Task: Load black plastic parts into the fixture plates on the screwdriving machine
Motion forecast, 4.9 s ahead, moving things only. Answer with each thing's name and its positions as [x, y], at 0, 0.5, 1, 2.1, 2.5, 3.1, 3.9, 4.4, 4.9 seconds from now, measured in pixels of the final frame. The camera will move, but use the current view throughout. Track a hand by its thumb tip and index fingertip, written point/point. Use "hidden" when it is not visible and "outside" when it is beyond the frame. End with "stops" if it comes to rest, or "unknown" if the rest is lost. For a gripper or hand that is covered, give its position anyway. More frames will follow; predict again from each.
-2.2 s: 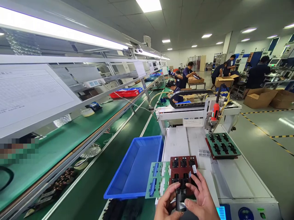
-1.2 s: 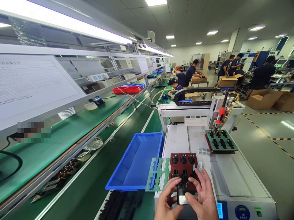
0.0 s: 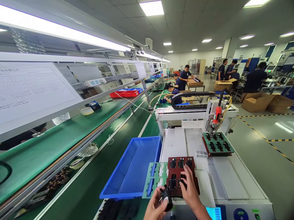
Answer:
black plastic part: [166, 199] [167, 207] [163, 207] [163, 210] [154, 202] [158, 203] [164, 204] stops
black plastic part: [183, 182] [176, 199] [174, 203] [174, 202] [159, 197] [177, 206] hidden hidden hidden
black plastic part: [172, 182] [172, 182] [172, 182] [172, 182] [172, 182] [172, 190] [174, 198] [176, 195] [175, 195]
left hand: [166, 197]/[164, 188] [175, 207]/[180, 191] [175, 211]/[173, 189] [175, 213]/[173, 192] [158, 203]/[157, 190] [166, 202]/[173, 193] [177, 209]/[172, 187] [179, 205]/[174, 184] [176, 206]/[172, 185]
right hand: [183, 179]/[184, 167] [185, 180]/[192, 165] [179, 199]/[183, 178] [175, 205]/[185, 179] [173, 186]/[178, 170] [181, 178]/[183, 168] [184, 190]/[184, 195] [179, 196]/[180, 208] [177, 198]/[179, 208]

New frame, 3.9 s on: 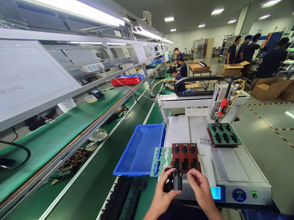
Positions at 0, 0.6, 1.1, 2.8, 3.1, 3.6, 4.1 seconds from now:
white label backing sheet: [207, 160] [207, 160] [207, 160] [207, 160] [207, 160] [209, 154] [210, 154]
left hand: [180, 190]/[176, 171] [182, 186]/[177, 168] [179, 187]/[176, 169] [178, 167]/[177, 164] [191, 166]/[191, 165] [211, 168]/[215, 162] [213, 162]/[217, 159]
right hand: [188, 174]/[187, 178] [182, 179]/[184, 188] [181, 181]/[182, 189] [246, 196]/[248, 190] [214, 183]/[212, 179] [217, 165]/[216, 165] [219, 164]/[217, 161]

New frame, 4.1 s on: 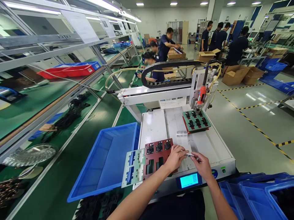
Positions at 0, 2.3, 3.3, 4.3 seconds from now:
black plastic part: [168, 145] [167, 145] [157, 173] [156, 172]
white label backing sheet: [184, 147] [151, 181] stops
left hand: [186, 156]/[190, 152] [148, 178]/[151, 170] [153, 190]/[148, 171] [148, 189]/[146, 177]
right hand: [192, 156]/[190, 154] [163, 144]/[169, 131] [156, 179]/[169, 152] [147, 184]/[162, 156]

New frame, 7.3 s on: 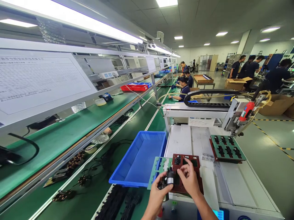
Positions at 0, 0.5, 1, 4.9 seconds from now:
black plastic part: [162, 183] [161, 200] [170, 189] hidden
black plastic part: [170, 178] [169, 186] hidden hidden
black plastic part: [177, 160] [176, 162] [179, 186] hidden
left hand: [172, 185]/[167, 174] [161, 183]/[166, 177] [179, 198]/[176, 177] outside
right hand: [179, 172]/[183, 158] [182, 154]/[187, 148] [187, 172]/[187, 169] unknown

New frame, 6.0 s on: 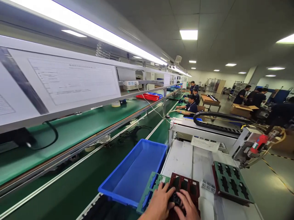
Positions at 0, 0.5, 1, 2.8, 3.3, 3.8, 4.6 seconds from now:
bunch of black plastic parts: [175, 198] [189, 188] [183, 187] hidden hidden [186, 186] [186, 186]
bunch of black plastic parts: hidden hidden hidden outside outside [186, 208] [184, 210]
left hand: [170, 207]/[175, 189] [173, 201]/[187, 175] [169, 198]/[180, 176] outside unknown
right hand: [178, 209]/[176, 195] [197, 192]/[195, 184] [188, 200]/[183, 184] unknown

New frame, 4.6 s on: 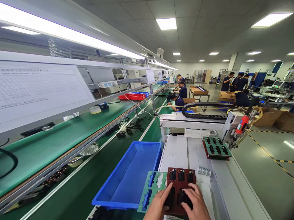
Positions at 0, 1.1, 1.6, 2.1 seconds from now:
green slotted cover plate: [153, 191] [154, 186] [177, 186] [179, 186]
left hand: [161, 215]/[172, 183] [144, 186]/[144, 192] [159, 186]/[160, 192] [165, 193]/[165, 178]

